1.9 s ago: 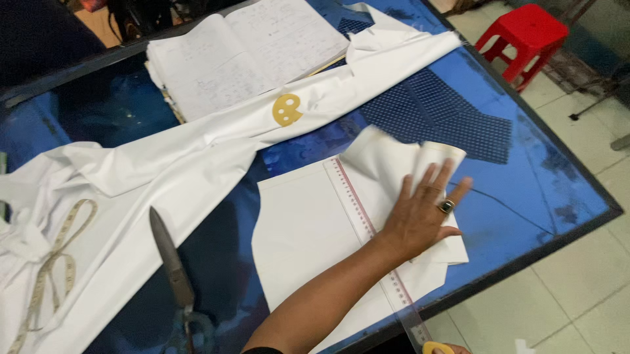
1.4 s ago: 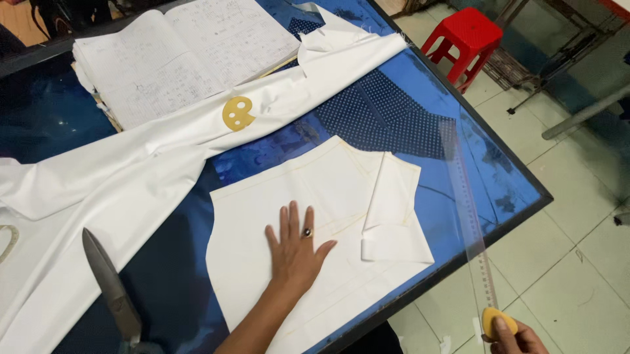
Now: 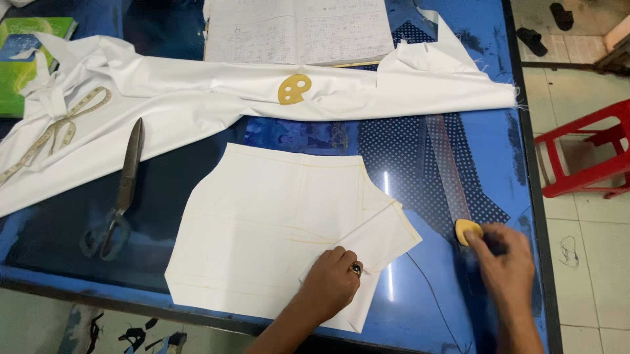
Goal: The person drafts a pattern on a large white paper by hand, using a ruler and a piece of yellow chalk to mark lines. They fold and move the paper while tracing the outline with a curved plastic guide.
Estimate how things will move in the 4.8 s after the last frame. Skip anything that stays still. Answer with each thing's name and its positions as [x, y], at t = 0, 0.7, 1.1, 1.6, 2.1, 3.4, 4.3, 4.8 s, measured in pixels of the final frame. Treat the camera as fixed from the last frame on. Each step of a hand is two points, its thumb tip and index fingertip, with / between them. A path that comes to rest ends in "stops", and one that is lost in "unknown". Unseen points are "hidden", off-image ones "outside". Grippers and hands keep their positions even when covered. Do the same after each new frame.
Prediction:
white cut fabric panel with yellow chalk lines: [290, 234] [277, 228] [259, 225] [254, 227] [216, 224] [143, 166] [274, 223] [294, 238]
plain white cut fabric panel: hidden hidden [373, 225] [404, 248] [378, 249] [454, 194] [369, 144] [371, 150]
left hand: [353, 267]/[349, 274] [318, 220]/[315, 220] [302, 226]/[297, 218] [267, 199]/[266, 197] [120, 182]/[118, 179] [254, 154]/[254, 156] [255, 200]/[240, 179] [181, 241]/[165, 232]
right hand: [469, 239]/[479, 229] [417, 266]/[423, 258] [350, 229]/[369, 234] [441, 246]/[438, 236] [452, 243]/[455, 245] [528, 171]/[541, 149] [350, 183]/[374, 150] [384, 298]/[426, 265]

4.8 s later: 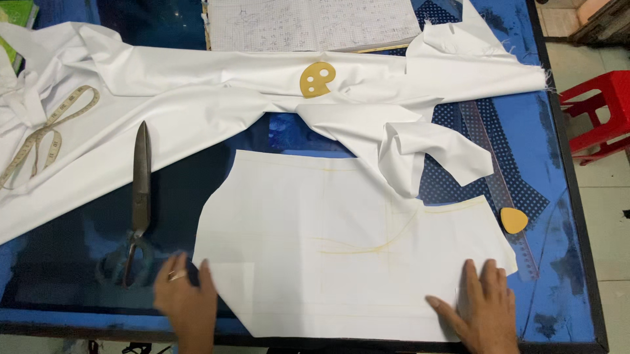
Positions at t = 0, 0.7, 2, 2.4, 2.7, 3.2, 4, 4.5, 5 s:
white cut fabric panel with yellow chalk lines: [345, 251] [343, 252] [313, 320] stops
plain white cut fabric panel: [404, 148] [404, 148] [437, 213] [449, 213] [426, 232] [329, 251] [360, 234] [365, 218] [347, 256]
left hand: [209, 263]/[189, 254] [196, 272]/[167, 254] [319, 208]/[308, 194] [416, 249]/[402, 223] [330, 243]/[342, 233] [220, 284]/[226, 275] [203, 219]/[193, 212] [178, 277]/[155, 266] [217, 311]/[194, 286]
right hand: [432, 298]/[469, 260] [375, 294]/[392, 250] [542, 207]/[556, 173] [504, 246]/[519, 216] [537, 256]/[522, 226] [430, 295]/[429, 305] [496, 235]/[531, 225] [559, 272]/[559, 266] [499, 313]/[508, 302]

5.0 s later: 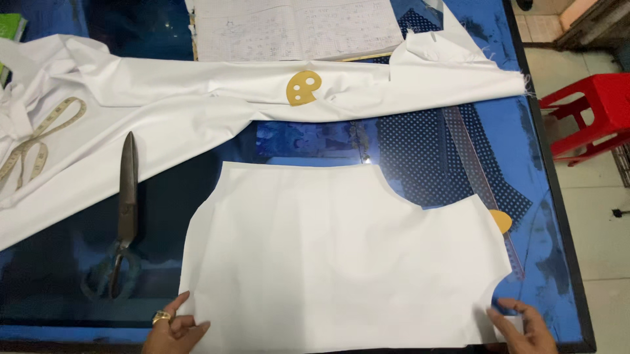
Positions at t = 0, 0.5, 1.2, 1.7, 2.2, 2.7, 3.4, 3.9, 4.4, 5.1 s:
left hand: [210, 319]/[186, 294] [195, 290]/[171, 268] [196, 273]/[173, 253] [196, 264]/[176, 247] [192, 270]/[171, 250] [191, 270]/[170, 251] [293, 286]/[287, 251] [297, 290]/[283, 250] [347, 294]/[339, 251] [348, 296]/[339, 252]
right hand: [490, 314]/[499, 303] [468, 317]/[481, 306] [466, 309]/[474, 299] [475, 310]/[478, 298] [466, 308]/[473, 304] [469, 308]/[472, 307] [433, 259]/[434, 252] [430, 244]/[436, 239] [368, 225]/[397, 190] [365, 207]/[394, 176]

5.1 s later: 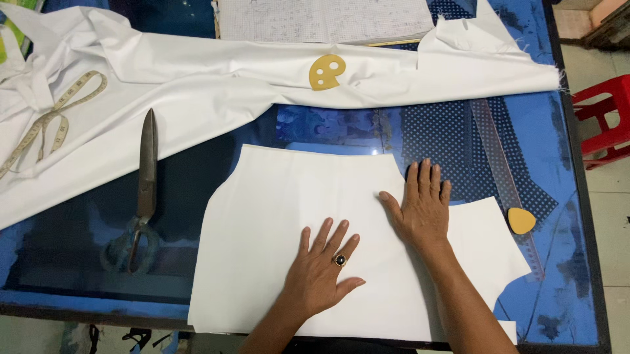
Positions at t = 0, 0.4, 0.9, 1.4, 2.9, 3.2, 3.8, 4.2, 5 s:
white cut fabric panel with yellow chalk lines: hidden hidden hidden hidden hidden hidden hidden [455, 266] [422, 257]
plain white cut fabric panel: [354, 248] [354, 248] [354, 248] [354, 248] [354, 248] [354, 248] [353, 248] [316, 244] [294, 254]
left hand: [363, 281]/[357, 237] [363, 281]/[356, 237] [363, 282]/[355, 236] [341, 275]/[320, 226] [327, 279]/[291, 225] [328, 270]/[302, 223] [354, 263]/[348, 244] [271, 227]/[310, 227] [267, 274]/[257, 268]
right hand: [384, 194]/[416, 164] [374, 204]/[405, 171] [359, 213]/[389, 177] [342, 224]/[368, 186] [300, 229]/[319, 192] [413, 229]/[433, 209] [505, 257]/[514, 265] [316, 328]/[316, 292] [470, 278]/[485, 292]

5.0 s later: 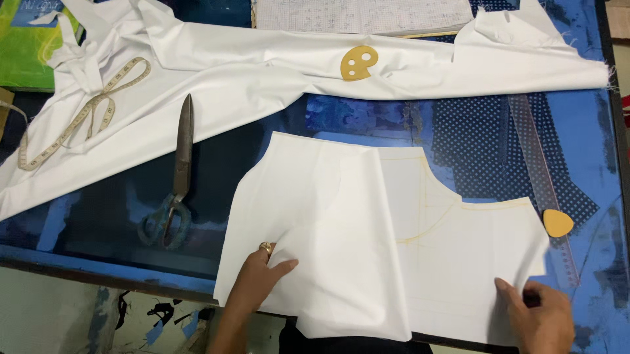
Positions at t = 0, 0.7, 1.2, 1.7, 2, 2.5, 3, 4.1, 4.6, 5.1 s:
yellow triangular tailor's chalk: [557, 222] [557, 222] [557, 222] [557, 222] [557, 222] [557, 222] [557, 222] [575, 239] [562, 256] [548, 274]
clear plastic ruler with red edge: [542, 191] [542, 191] [542, 191] [542, 191] [542, 191] [542, 191] [542, 191] [542, 191] [519, 184] [495, 178]
white cut fabric panel with yellow chalk lines: [448, 256] [476, 233] [448, 234] [528, 130] [428, 97] stops
plain white cut fabric panel: [320, 241] [306, 230] [315, 233] [352, 231] [350, 229] [361, 234] [365, 242] [385, 246] [379, 243] [373, 238]
left hand: [293, 258]/[283, 252] [212, 202]/[204, 207] [199, 217]/[188, 213] [212, 222]/[195, 205] [210, 239]/[192, 227] [228, 214]/[217, 197] [206, 222]/[190, 205] outside/[468, 324] [345, 275]/[342, 253] [287, 270]/[278, 249]
right hand: [499, 280]/[515, 296] [595, 229]/[599, 232] [487, 255]/[506, 251] [582, 73]/[573, 64] [476, 155]/[475, 175] [488, 256]/[497, 261] [526, 277]/[538, 271] [567, 239]/[573, 238] unknown

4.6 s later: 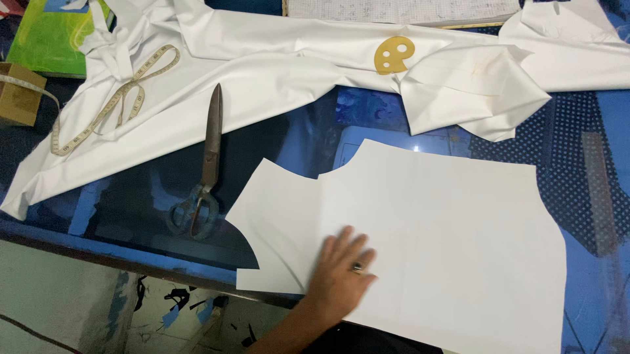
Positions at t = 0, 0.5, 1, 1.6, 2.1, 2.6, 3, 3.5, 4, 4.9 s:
yellow triangular tailor's chalk: [612, 268] [595, 286] [576, 306] [500, 308] [572, 268] [612, 259] [605, 277] [565, 270] [521, 268] [484, 265]
clear plastic ruler with red edge: [568, 189] [542, 181] [515, 173] [370, 254] [306, 256] [329, 265] [346, 262] [346, 262] [348, 263] [330, 250]
left hand: [375, 274]/[372, 252] [314, 266]/[307, 244] [292, 281]/[286, 245] [330, 250]/[327, 238] [278, 249]/[271, 248] [304, 261]/[293, 259] [317, 259]/[306, 259] [319, 259]/[306, 258] [319, 258]/[307, 258] [318, 248]/[305, 248]

